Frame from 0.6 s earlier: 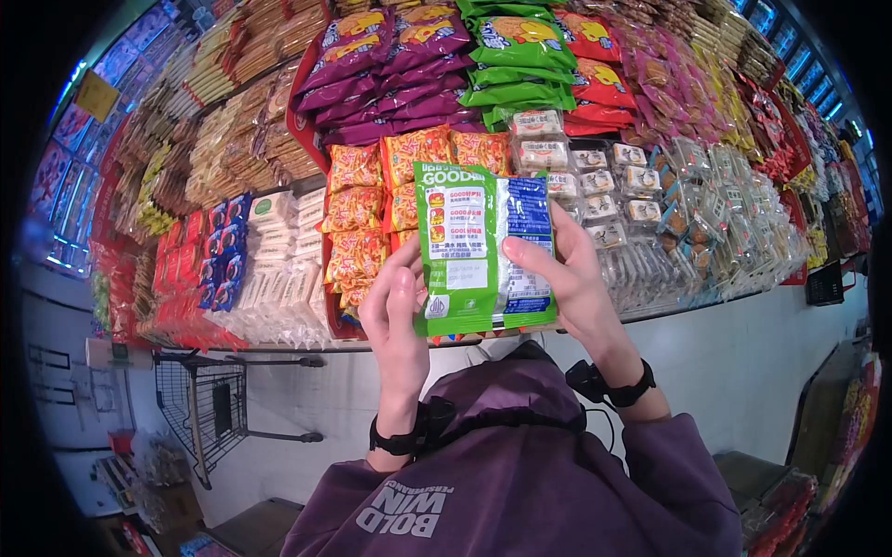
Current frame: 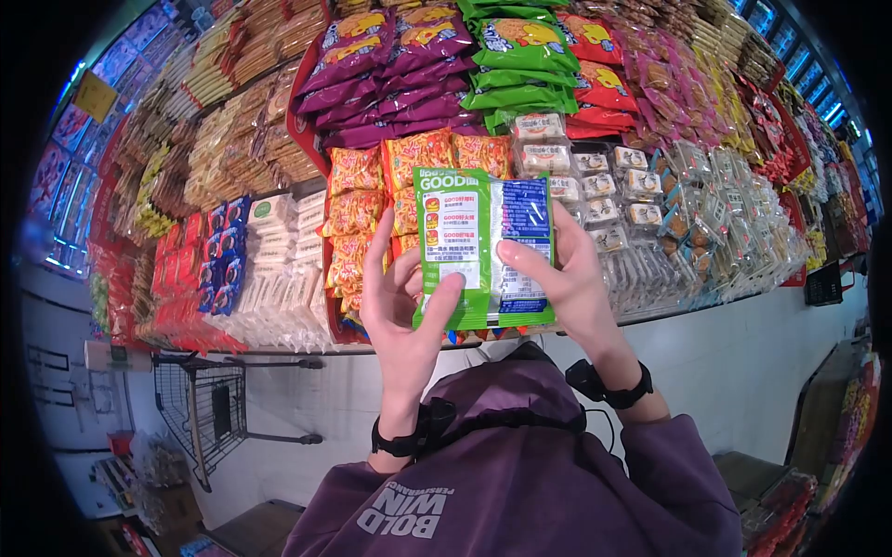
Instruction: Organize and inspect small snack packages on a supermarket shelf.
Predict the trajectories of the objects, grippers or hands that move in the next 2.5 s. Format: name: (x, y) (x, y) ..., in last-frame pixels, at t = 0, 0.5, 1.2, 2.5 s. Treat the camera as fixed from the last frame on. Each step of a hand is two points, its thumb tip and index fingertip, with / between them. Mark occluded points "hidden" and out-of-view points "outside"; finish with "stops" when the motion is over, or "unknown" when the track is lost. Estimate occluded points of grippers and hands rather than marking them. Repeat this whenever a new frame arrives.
green snack packet: (485, 251) (471, 251) (469, 272) (519, 21)
left hand: (447, 278)/(420, 223) (420, 268)/(395, 219) (439, 286)/(412, 237) (419, 277)/(414, 244)
right hand: (504, 245)/(506, 207) (501, 299)/(507, 212) (504, 292)/(499, 243) (553, 42)/(519, 11)

